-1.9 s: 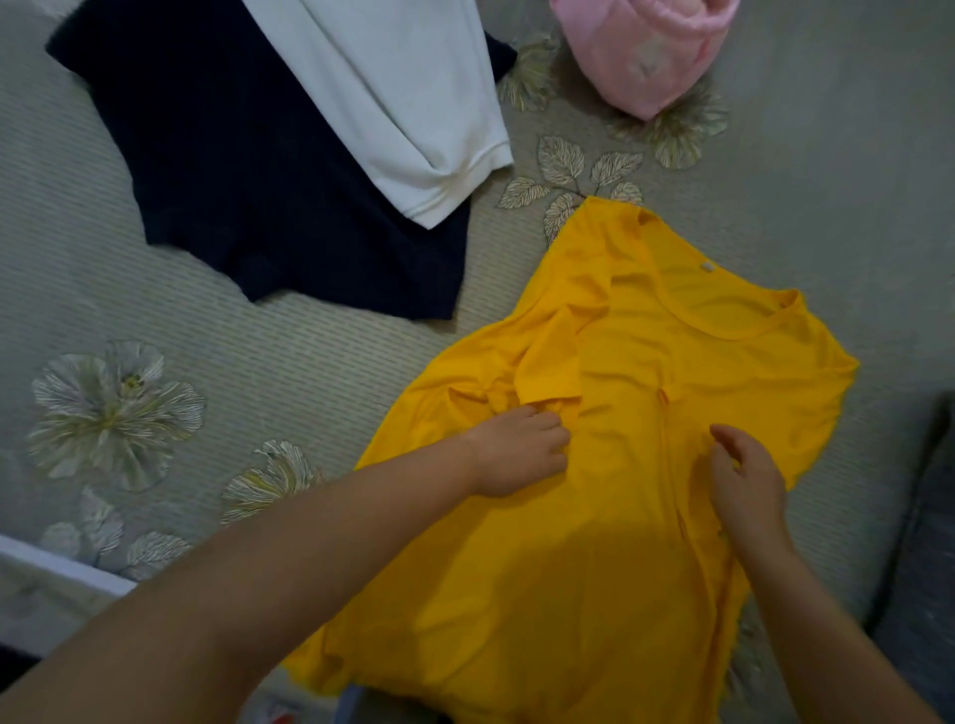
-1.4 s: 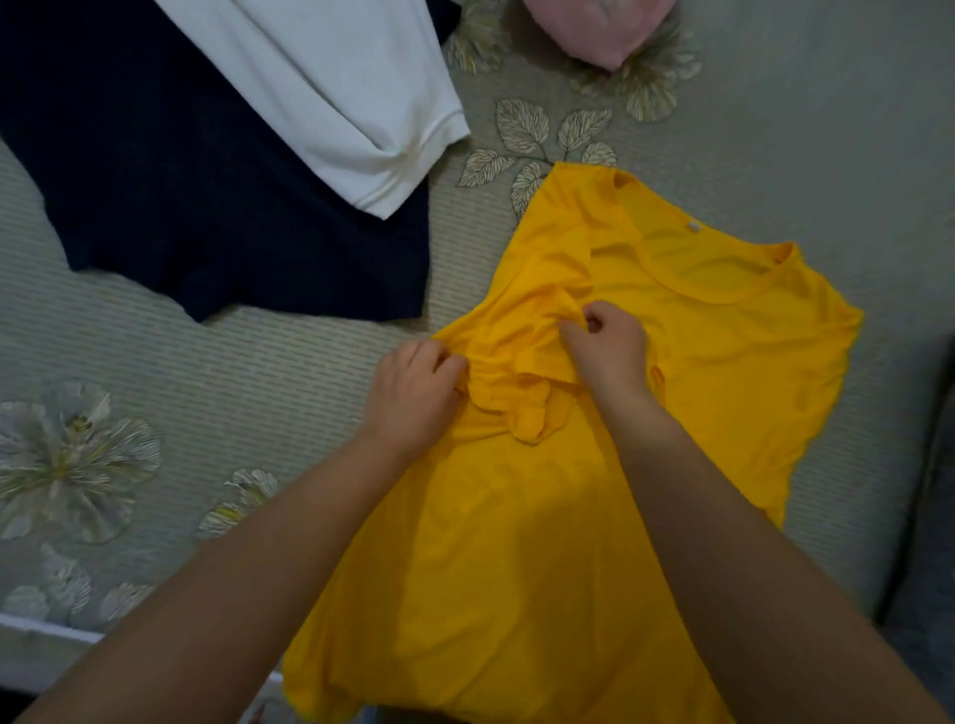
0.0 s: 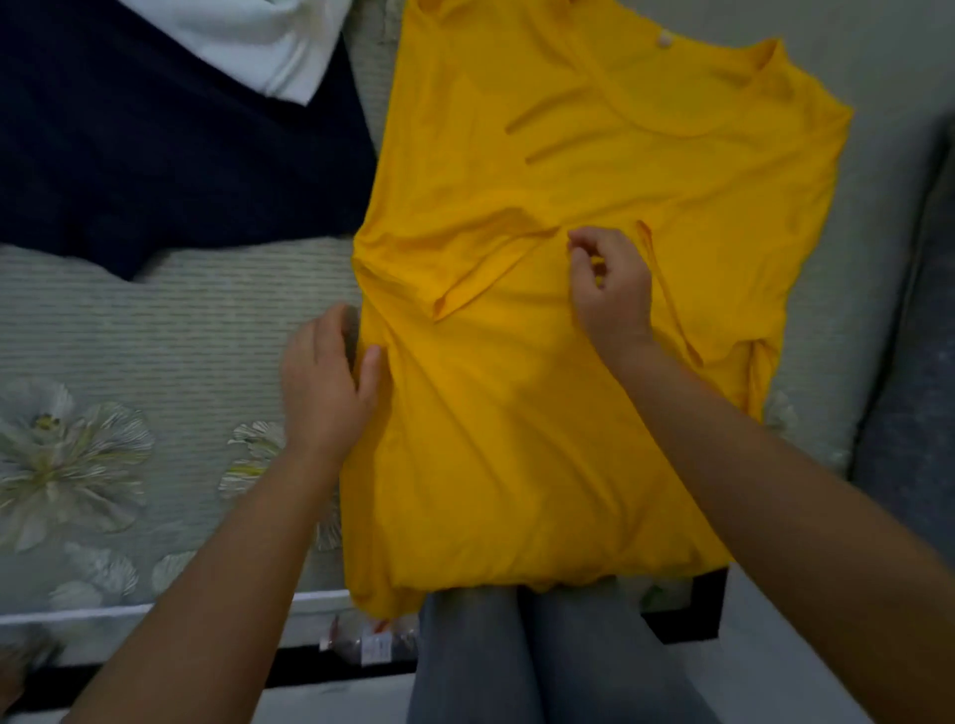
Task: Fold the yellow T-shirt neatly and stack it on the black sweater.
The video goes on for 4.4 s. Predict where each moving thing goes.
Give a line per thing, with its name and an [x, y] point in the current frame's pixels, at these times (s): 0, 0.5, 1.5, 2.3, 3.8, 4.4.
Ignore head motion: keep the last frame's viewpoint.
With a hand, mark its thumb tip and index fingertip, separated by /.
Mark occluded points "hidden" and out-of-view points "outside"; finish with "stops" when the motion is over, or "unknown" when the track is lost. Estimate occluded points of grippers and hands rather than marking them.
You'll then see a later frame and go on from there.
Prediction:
yellow T-shirt: [560, 306] [587, 339] [573, 408] [602, 543] [654, 504] [598, 335]
left hand: [379, 342]/[342, 313] [410, 528]/[347, 489] [394, 670]/[358, 618] outside [355, 457]/[377, 499] [409, 80]/[400, 92]
right hand: [575, 250]/[565, 246] [712, 545]/[725, 539] [638, 607]/[630, 595] outside [873, 508]/[847, 506] [850, 210]/[827, 210]

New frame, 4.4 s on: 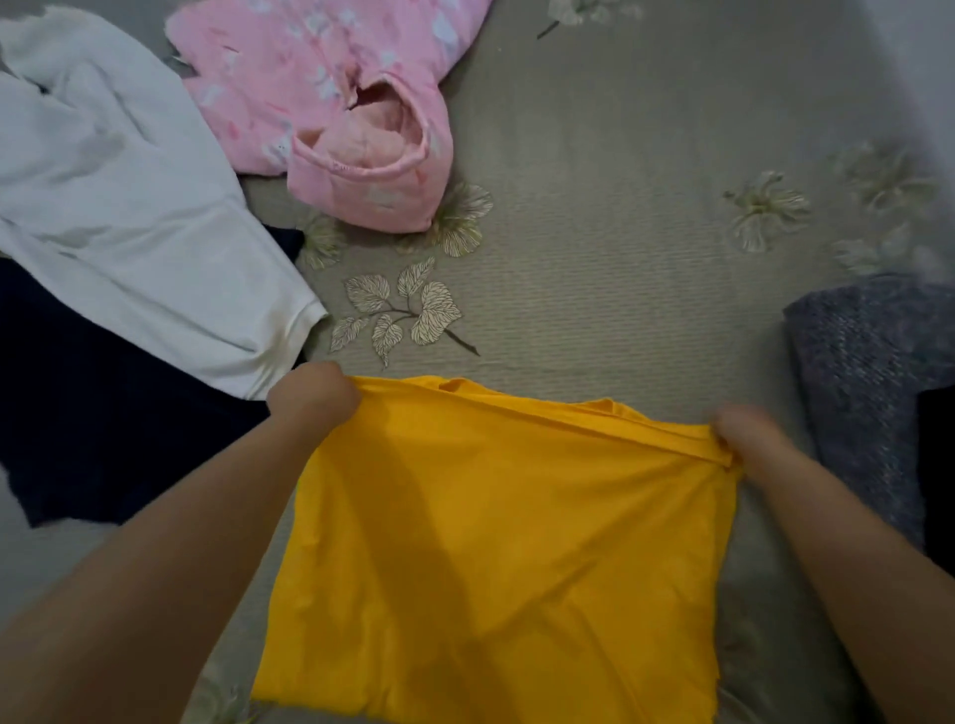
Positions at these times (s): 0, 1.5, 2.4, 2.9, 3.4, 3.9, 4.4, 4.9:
yellow T-shirt: [504, 552] [489, 605] [570, 570] [705, 691] outside [434, 678] [439, 629] [463, 604]
left hand: [331, 381]/[332, 385] [237, 625]/[244, 657] [611, 566]/[636, 515] [695, 508]/[709, 488] [633, 515]/[637, 488] [301, 570]/[360, 522] [332, 605]/[406, 564] [370, 605]/[414, 557]
right hand: [717, 413]/[711, 411] [761, 717]/[753, 720] [669, 686]/[668, 706] [770, 723]/outside outside outside outside/[379, 702] [486, 703]/[527, 634]

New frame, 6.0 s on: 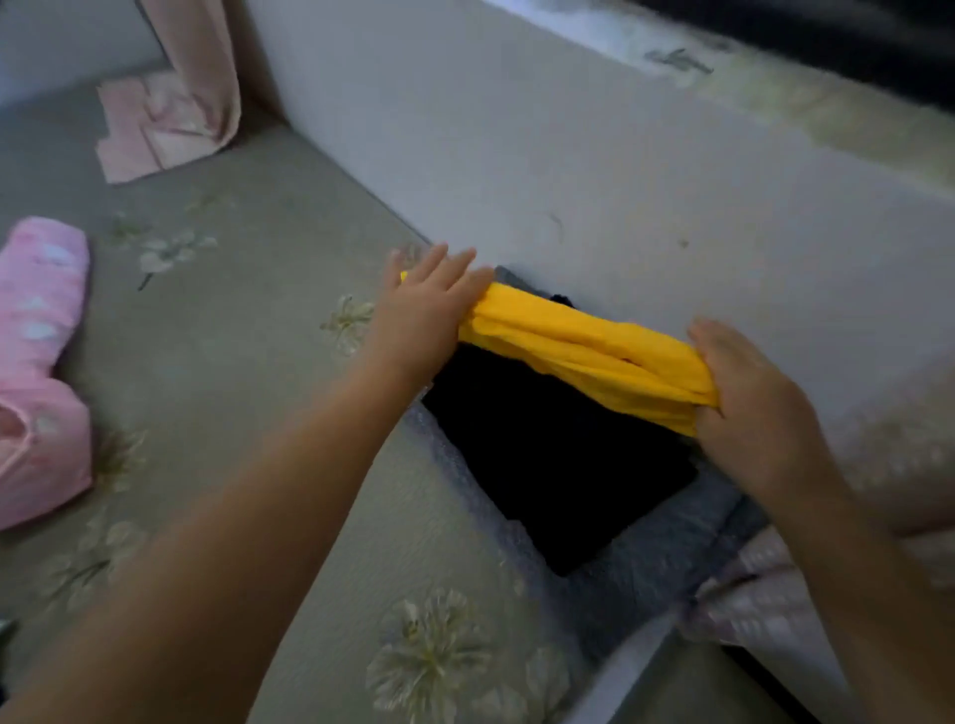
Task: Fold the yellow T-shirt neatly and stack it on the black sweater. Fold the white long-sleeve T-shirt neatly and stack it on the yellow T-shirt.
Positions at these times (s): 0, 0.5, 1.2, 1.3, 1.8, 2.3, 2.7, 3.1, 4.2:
yellow T-shirt: [582, 351] [559, 390] [545, 441] stops
left hand: [455, 309]/[470, 288] [493, 444]/[519, 402] outside outside outside outside outside outside outside
right hand: [707, 396]/[692, 334] [549, 530]/[567, 466] outside/[166, 665] outside outside outside outside outside outside/[80, 721]

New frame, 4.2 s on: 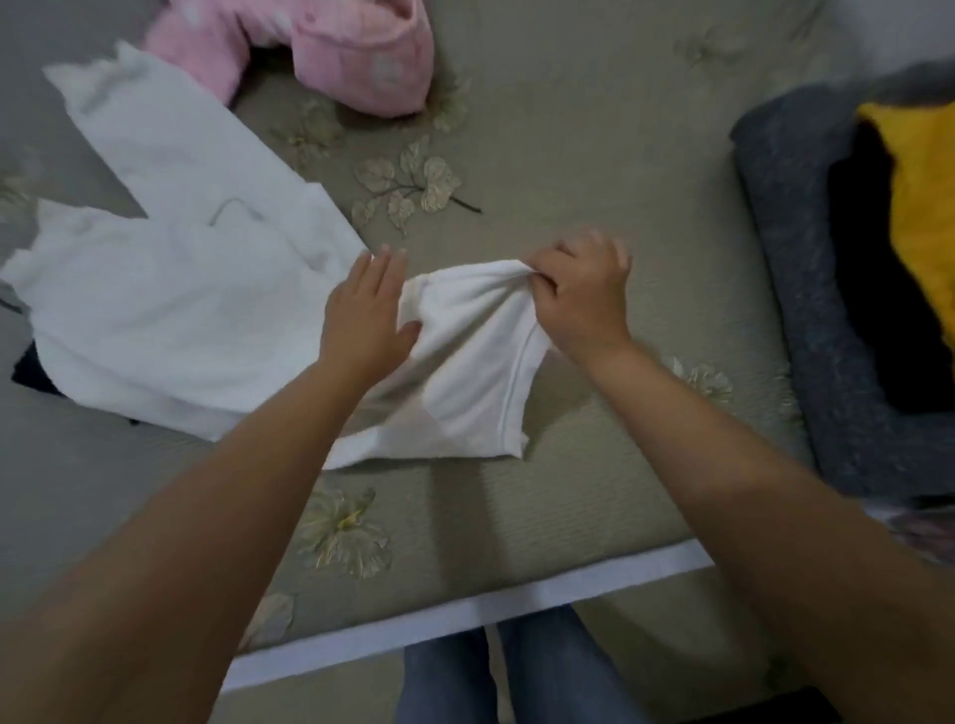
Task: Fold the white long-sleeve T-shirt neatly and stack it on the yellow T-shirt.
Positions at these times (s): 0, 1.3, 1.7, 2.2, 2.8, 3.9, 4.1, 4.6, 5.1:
white long-sleeve T-shirt: [261, 306] [329, 339] [330, 306] outside hidden hidden hidden hidden [339, 427]
left hand: [416, 315]/[399, 245] [507, 383]/[522, 369] [520, 338]/[505, 334] unknown
right hand: [540, 275]/[521, 275] [587, 529]/[586, 537] [624, 478]/[614, 499] unknown

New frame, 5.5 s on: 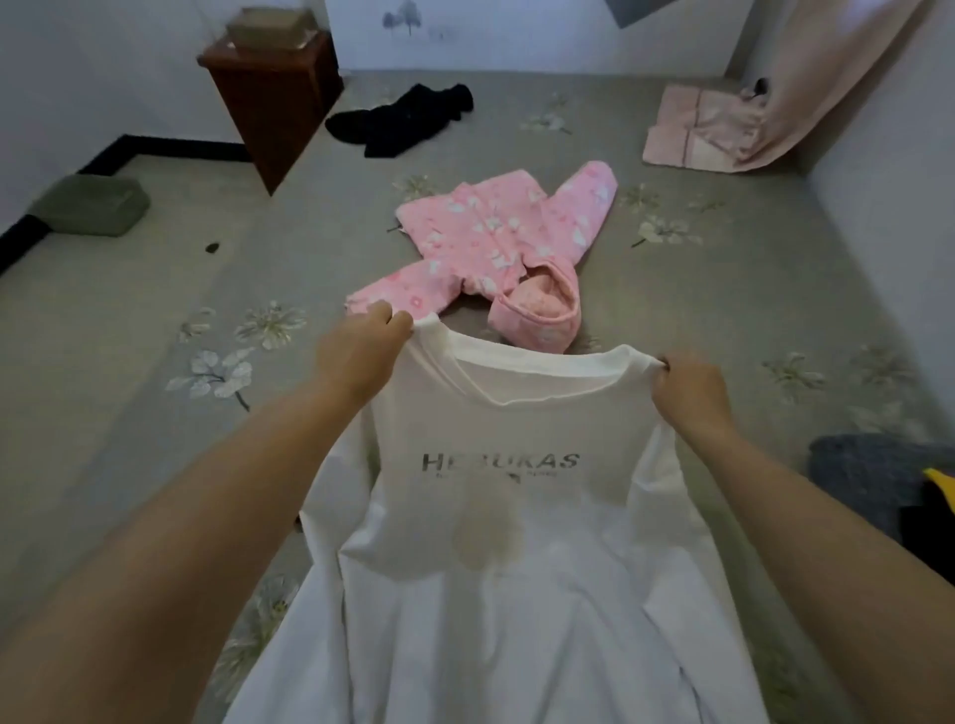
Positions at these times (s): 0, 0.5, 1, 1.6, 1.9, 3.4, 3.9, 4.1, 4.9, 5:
white long-sleeve T-shirt: [507, 545] [512, 491] [510, 545] [510, 545] [510, 545] [521, 574] [489, 556] [486, 556] [527, 568] [527, 573]
left hand: [392, 330]/[387, 324] [425, 339]/[437, 312] [465, 439]/[463, 409] [466, 617]/[446, 595] [510, 674]/[481, 657] [268, 556]/[269, 575] [193, 488]/[211, 483] [198, 479]/[204, 469] [523, 449]/[531, 435] [512, 459]/[519, 449]
right hand: [667, 366]/[665, 367] [605, 354]/[611, 327] [539, 480]/[554, 464] [625, 665]/[645, 654] outside/[688, 715] [462, 536]/[473, 525] [356, 383]/[356, 366] [344, 406]/[356, 383] [596, 541]/[585, 539] [603, 562]/[595, 556]

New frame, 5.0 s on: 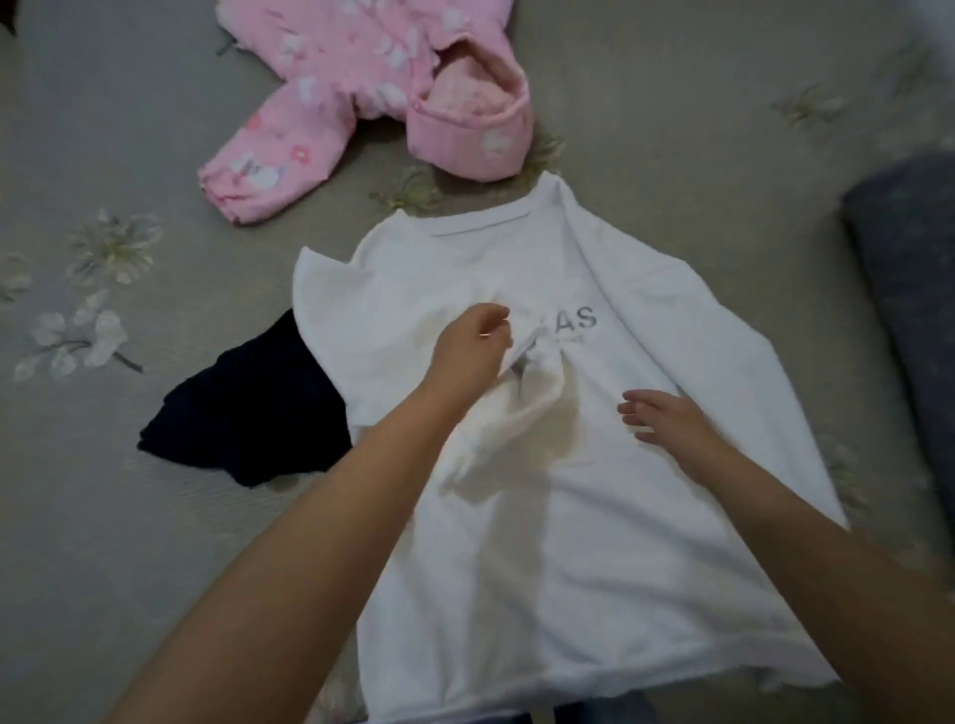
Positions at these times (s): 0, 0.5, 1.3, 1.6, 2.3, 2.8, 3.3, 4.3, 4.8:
white long-sleeve T-shirt: [545, 440] [522, 428] [548, 448] [540, 441] [538, 427] [535, 434] [533, 437] [511, 425] [551, 427]
left hand: [500, 330]/[504, 314] [418, 427]/[418, 357] [385, 416]/[391, 361] [364, 290]/[363, 266] [327, 284]/[326, 279] [339, 300]/[332, 267] [384, 381]/[348, 320] [595, 432]/[584, 378] [623, 463]/[619, 409]
right hand: [635, 410]/[621, 404] [513, 411]/[513, 418] [591, 352]/[590, 355] [592, 394]/[560, 379] [663, 253]/[665, 233] [650, 267]/[670, 266] [601, 247]/[594, 247] [820, 558]/[842, 558] outside

